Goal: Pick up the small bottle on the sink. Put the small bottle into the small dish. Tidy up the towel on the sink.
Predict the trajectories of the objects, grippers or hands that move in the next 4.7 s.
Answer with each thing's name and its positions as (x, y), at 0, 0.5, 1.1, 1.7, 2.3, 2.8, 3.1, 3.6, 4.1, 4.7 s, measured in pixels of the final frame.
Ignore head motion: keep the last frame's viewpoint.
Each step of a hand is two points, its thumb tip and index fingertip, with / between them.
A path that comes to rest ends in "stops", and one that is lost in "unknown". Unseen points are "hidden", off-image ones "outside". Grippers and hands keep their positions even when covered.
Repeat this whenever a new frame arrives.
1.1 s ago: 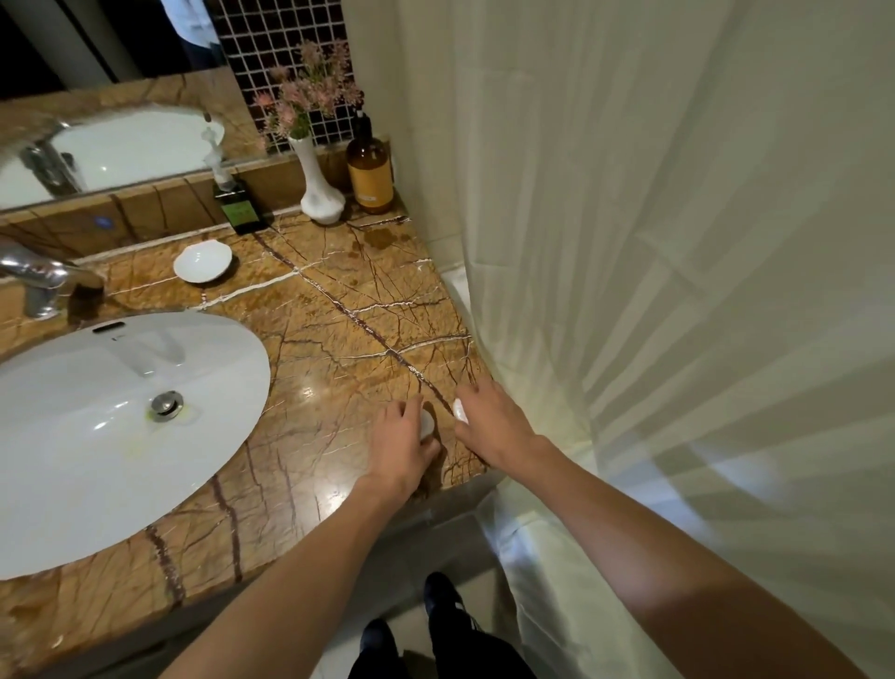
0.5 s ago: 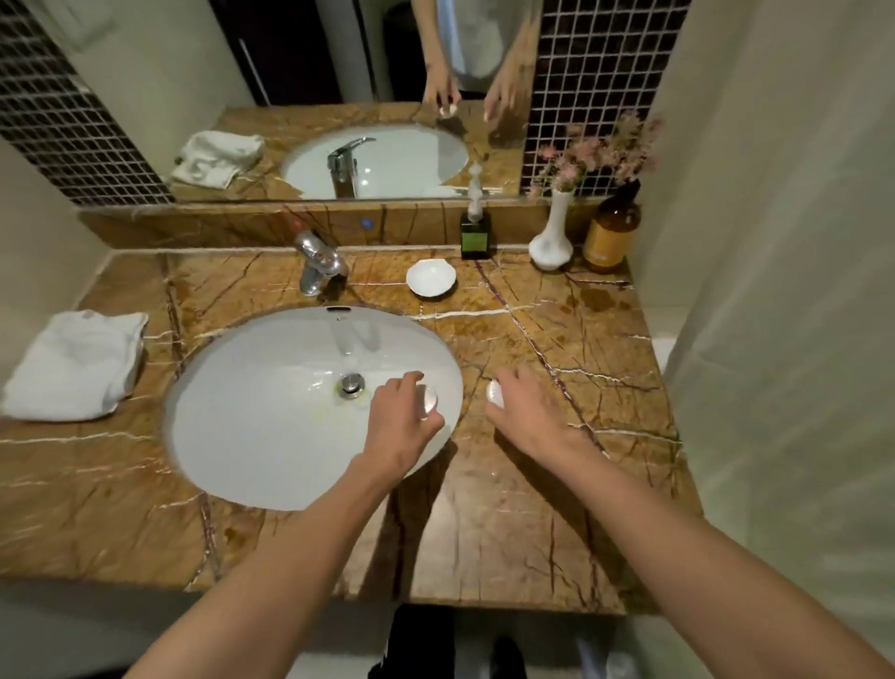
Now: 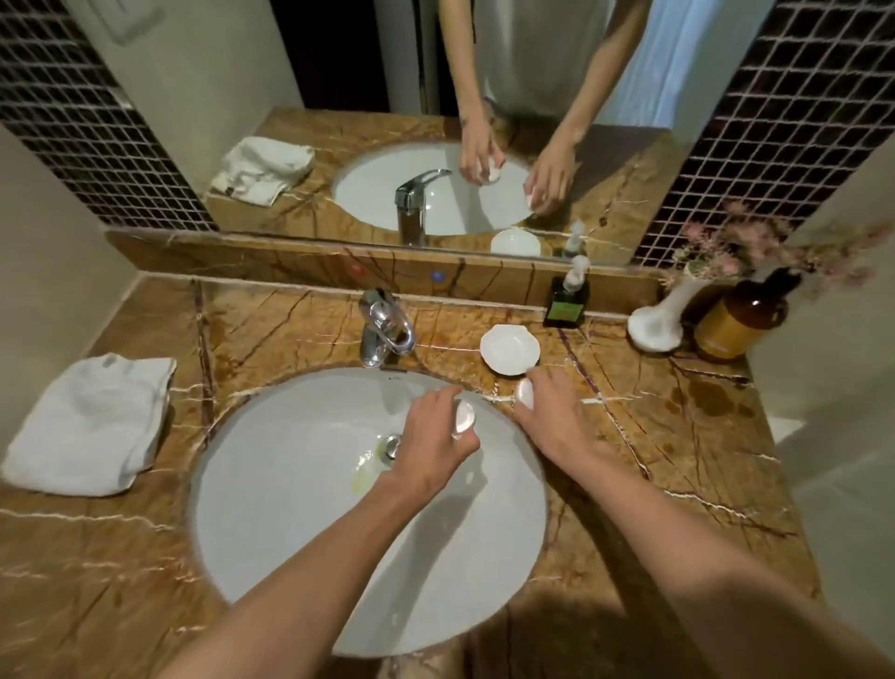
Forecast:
small round white container: (463, 416) (467, 380) (497, 349) (512, 347) (514, 348) (516, 344) (509, 346) (509, 346) (509, 346) hidden
small round white container: (526, 393) (504, 349) (517, 349) hidden hidden hidden hidden hidden hidden hidden
left hand: (472, 431)/(457, 386) (476, 395)/(466, 354) (508, 357)/(496, 325) (512, 358)/(508, 326) (516, 360)/(508, 329) (515, 360)/(508, 328) (511, 362)/(499, 329) (460, 431)/(453, 385) (221, 518)/(194, 473) (10, 533)/outside
right hand: (519, 400)/(528, 374) (501, 357)/(503, 332) (530, 334)/(522, 325) (529, 346)/(526, 358) (525, 345)/(525, 345) (525, 345)/(526, 341) (526, 355)/(531, 337) (476, 429)/(479, 388) (258, 510)/(251, 459) (94, 500)/(99, 458)

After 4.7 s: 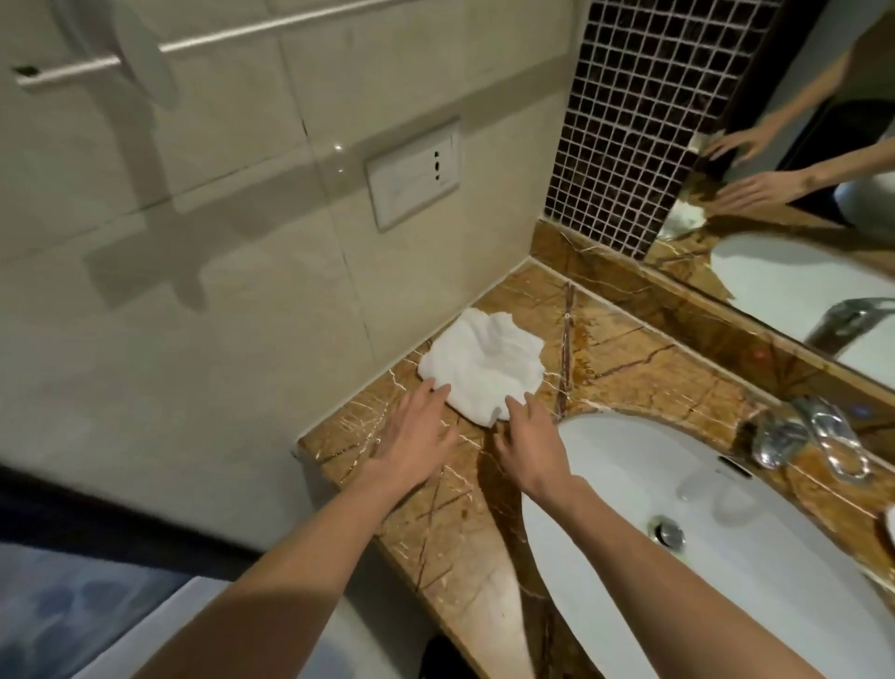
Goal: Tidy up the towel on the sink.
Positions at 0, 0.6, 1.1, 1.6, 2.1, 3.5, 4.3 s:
white hand towel: (484, 364) (483, 374) (475, 384) (480, 373) (478, 376) (472, 367) (462, 366)
left hand: (454, 422)/(444, 380) (477, 362)/(463, 335) (492, 344)/(511, 320) (473, 321)/(471, 318) (481, 323)/(487, 310) (491, 376)/(486, 343) (473, 380)/(468, 356)
right hand: (501, 432)/(509, 400) (498, 352)/(514, 338) (510, 365)/(497, 353) (507, 340)/(516, 324) (512, 342)/(506, 327) (502, 356)/(511, 328) (489, 357)/(498, 331)

